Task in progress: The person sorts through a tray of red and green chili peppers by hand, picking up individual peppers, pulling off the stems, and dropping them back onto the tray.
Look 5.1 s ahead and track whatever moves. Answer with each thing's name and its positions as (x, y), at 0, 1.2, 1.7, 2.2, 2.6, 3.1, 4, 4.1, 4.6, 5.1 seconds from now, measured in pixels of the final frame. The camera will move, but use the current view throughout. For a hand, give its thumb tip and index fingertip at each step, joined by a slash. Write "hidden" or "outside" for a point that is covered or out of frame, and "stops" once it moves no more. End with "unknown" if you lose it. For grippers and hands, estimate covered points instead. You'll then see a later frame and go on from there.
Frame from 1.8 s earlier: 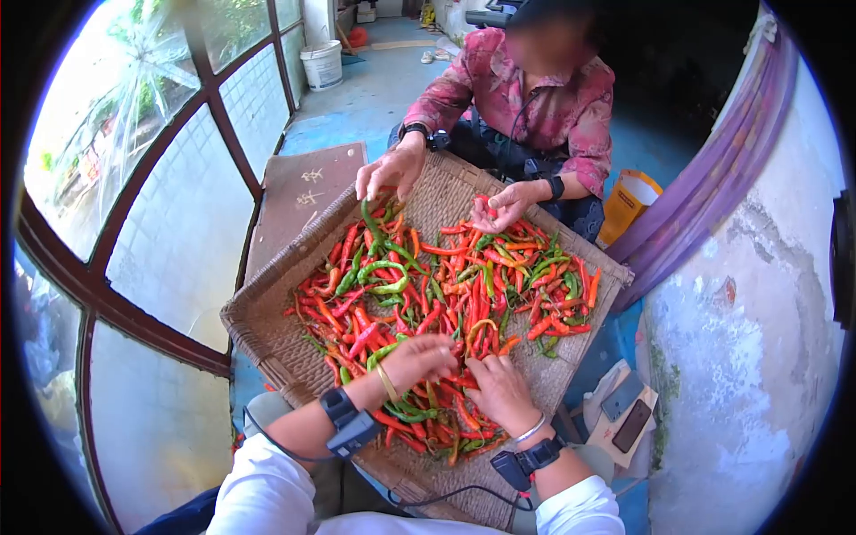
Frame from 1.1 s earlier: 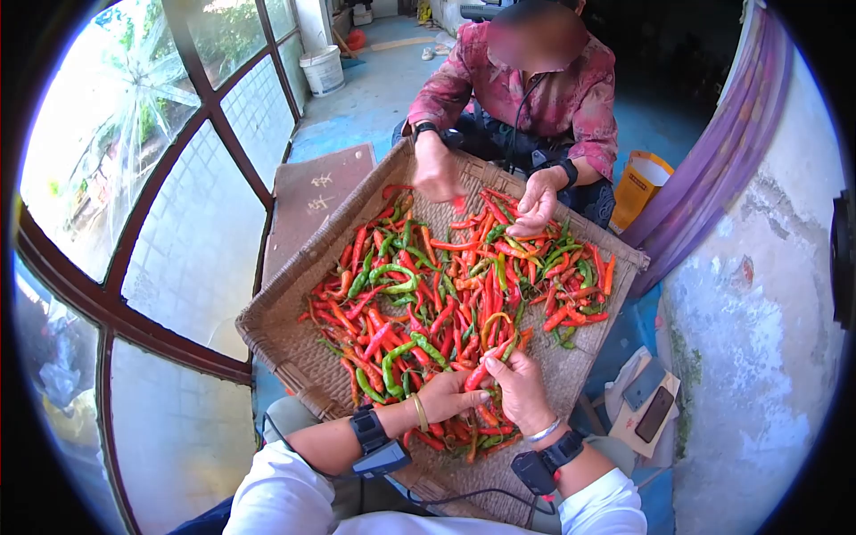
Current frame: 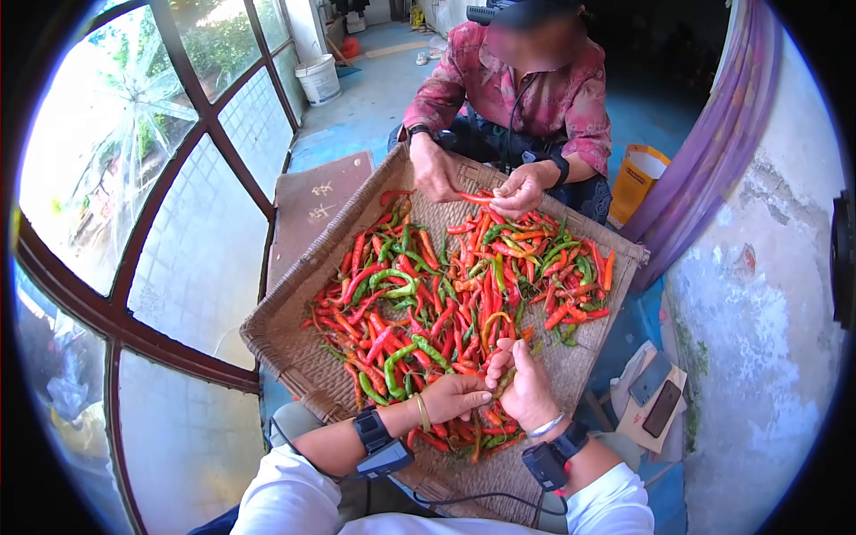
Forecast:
left hand: (489, 397)/(494, 398) (456, 354)/(464, 349) (479, 381)/(486, 373) (478, 392)/(482, 398) (406, 287)/(417, 273) (470, 371)/(476, 359) (417, 306)/(423, 287) (449, 343)/(458, 334) (474, 371)/(480, 356) (470, 367)/(484, 378)
right hand: (524, 339)/(501, 343) (508, 369)/(506, 368) (488, 375)/(488, 364) (489, 362)/(488, 370) (500, 359)/(502, 346) (498, 363)/(504, 360) (525, 364)/(538, 355) (524, 366)/(536, 357) (525, 371)/(520, 359) (519, 365)/(505, 371)

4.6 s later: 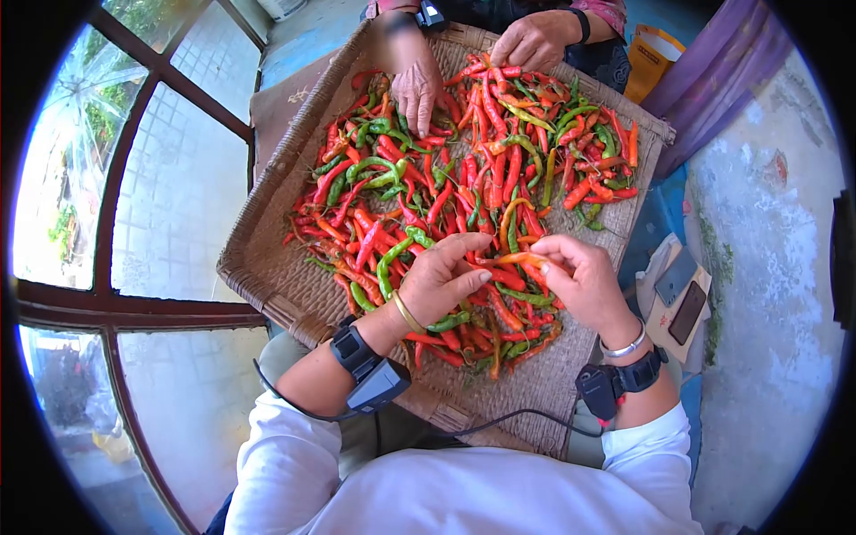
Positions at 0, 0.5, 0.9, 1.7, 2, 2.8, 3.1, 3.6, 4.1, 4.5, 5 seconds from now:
long red chili: hidden hidden hidden hidden hidden (485, 271) (491, 283) (521, 295) (521, 299) (509, 275) (494, 249)
left hand: (484, 268)/(490, 247) (479, 262)/(498, 275) (416, 196)/(429, 192) (492, 312)/(511, 288) (488, 276)/(495, 260) (453, 229)/(461, 217) (481, 299)/(485, 277) (499, 301)/(508, 277) (492, 310)/(500, 288) (486, 289)/(494, 265) (482, 281)/(485, 271)
right hand: (549, 265)/(542, 249) (542, 257)/(523, 265) (554, 256)/(563, 255) (507, 299)/(508, 300) (522, 273)/(509, 265) (503, 281)/(511, 272) (497, 289)/(505, 279) outside/(529, 439) (712, 463)/(648, 484) (597, 311)/(595, 267) (498, 287)/(489, 273)

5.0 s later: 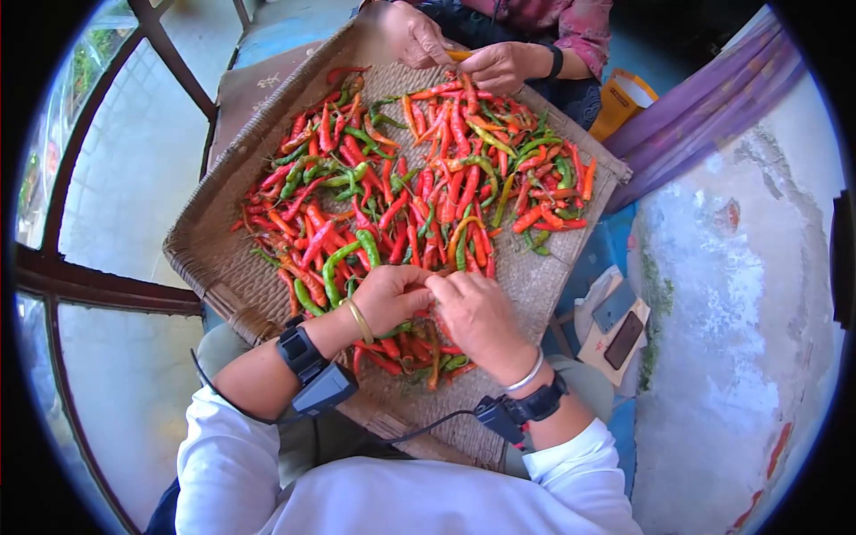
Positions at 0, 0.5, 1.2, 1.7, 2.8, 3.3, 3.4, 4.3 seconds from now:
long red chili: (448, 261) (435, 230) (398, 155) (398, 155) (398, 155) (398, 155) (398, 155) hidden
small red-green chili: hidden hidden (437, 272) (425, 229) hidden hidden hidden hidden
bright red chili: hidden hidden hidden hidden (467, 279) (307, 156) (307, 156) hidden
left hand: (430, 292)/(434, 282) (402, 232)/(410, 238) (429, 273)/(428, 283) (412, 241)/(418, 255) (441, 301)/(446, 298) (380, 211)/(385, 193) (411, 255)/(422, 243) (388, 187)/(399, 168)
right hand: (447, 299)/(439, 285) (493, 244)/(499, 230) (437, 281)/(448, 277) (466, 275)/(466, 254) (492, 257)/(471, 271) (455, 284)/(451, 279) (454, 280)/(451, 275) (496, 238)/(487, 244)

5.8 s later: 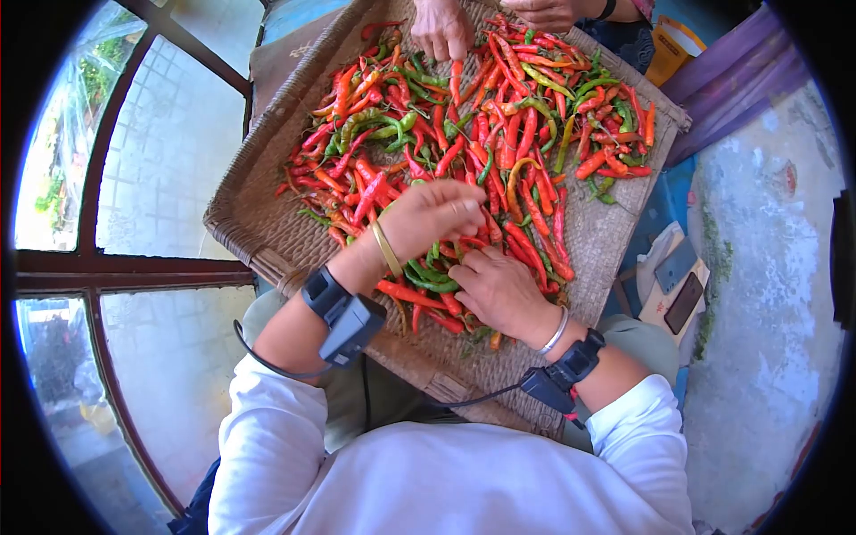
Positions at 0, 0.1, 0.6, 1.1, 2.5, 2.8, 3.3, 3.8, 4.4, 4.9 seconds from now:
light green chili: hidden hidden hidden hidden (505, 235) (477, 185) (428, 47) stops
left hand: (471, 203)/(481, 198) (481, 236)/(488, 226) (479, 242)/(489, 224) (475, 245)/(490, 228) (485, 254)/(495, 241) (459, 198)/(451, 215) (482, 250)/(486, 228) (486, 246)/(493, 231) (449, 173)/(447, 142) (433, 232)/(447, 219)
right hand: (465, 295)/(463, 277) (464, 289)/(464, 275) (492, 237)/(487, 234) (498, 244)/(497, 242) (528, 209)/(510, 222) (540, 205)/(518, 216) (473, 284)/(483, 276) (514, 225)/(502, 235) (495, 257)/(499, 252) (488, 284)/(492, 276)

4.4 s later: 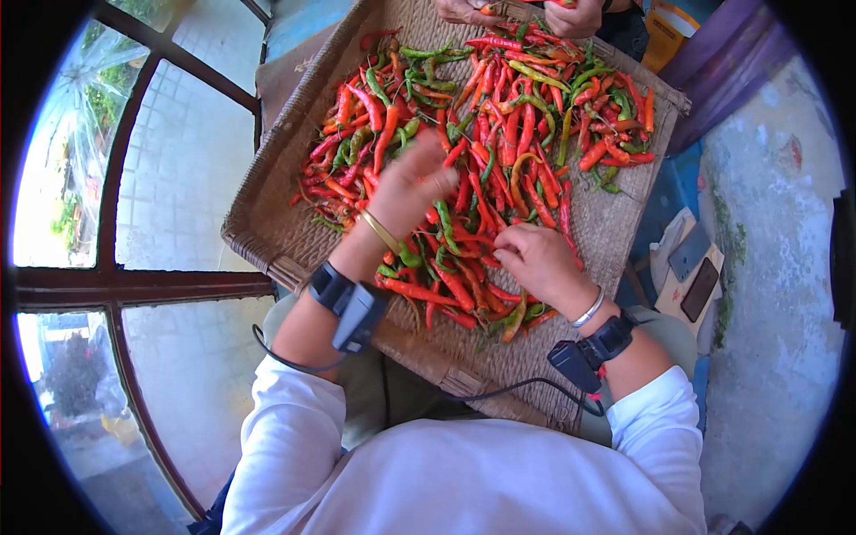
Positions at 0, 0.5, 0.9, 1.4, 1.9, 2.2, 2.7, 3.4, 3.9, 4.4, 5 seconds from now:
long green chili: hidden hidden hidden (503, 317) (529, 309) (528, 309) (521, 296) hidden hidden hidden hidden
brownish-orange chili: hidden hidden hidden hidden hidden hidden hidden hidden hidden (536, 261) (561, 263)
left hand: (450, 173)/(447, 144) (440, 231)/(454, 218) (477, 308)/(487, 291) (497, 329)/(499, 306) (500, 323)/(507, 306) (501, 322)/(511, 300) (495, 308)/(499, 295) (530, 300)/(524, 284) (527, 292)/(528, 275) (537, 285)/(542, 274) (538, 296)/(544, 280)
right hand: (501, 251)/(505, 246) (496, 278)/(499, 270) (490, 322)/(502, 300) (534, 307)/(525, 307) (565, 291)/(556, 294) (577, 292)/(569, 292) (596, 270)/(586, 268) (561, 270)/(563, 268) (541, 299)/(536, 289) (540, 287)/(544, 277) (548, 268)/(545, 272)

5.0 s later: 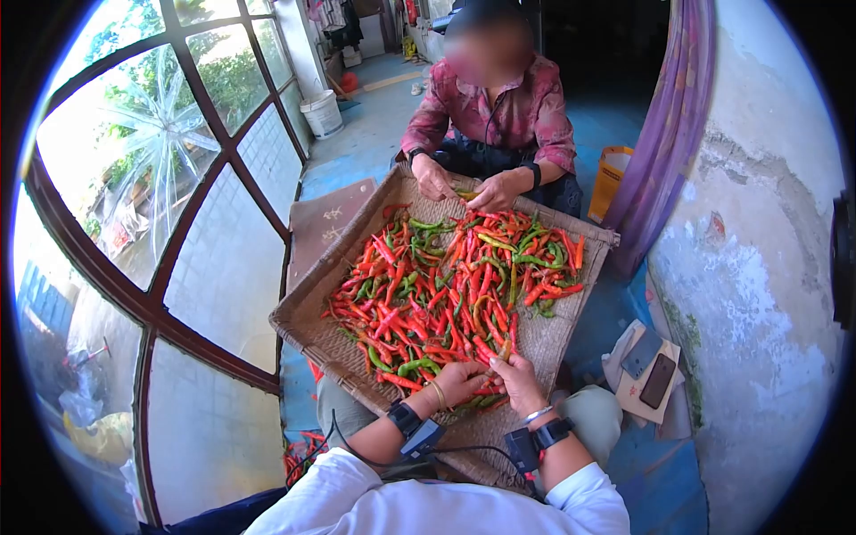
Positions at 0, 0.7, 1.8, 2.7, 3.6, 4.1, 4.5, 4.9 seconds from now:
curved orange-red chili: hidden hidden hidden hidden (486, 356) (514, 336) (500, 263) (500, 263)
left hand: (487, 378)/(492, 369) (483, 371)/(488, 366) (475, 394)/(469, 384) (473, 392)/(474, 386) (482, 368)/(480, 367) (477, 374)/(475, 372) (476, 384)/(473, 381) (486, 402)/(488, 392)
right hand: (492, 358)/(491, 363) (518, 347)/(514, 356) (492, 386)/(488, 384) (487, 387)/(485, 381) (500, 347)/(493, 344) (539, 324)/(535, 329) (508, 324)/(511, 318) (502, 364)/(505, 352)

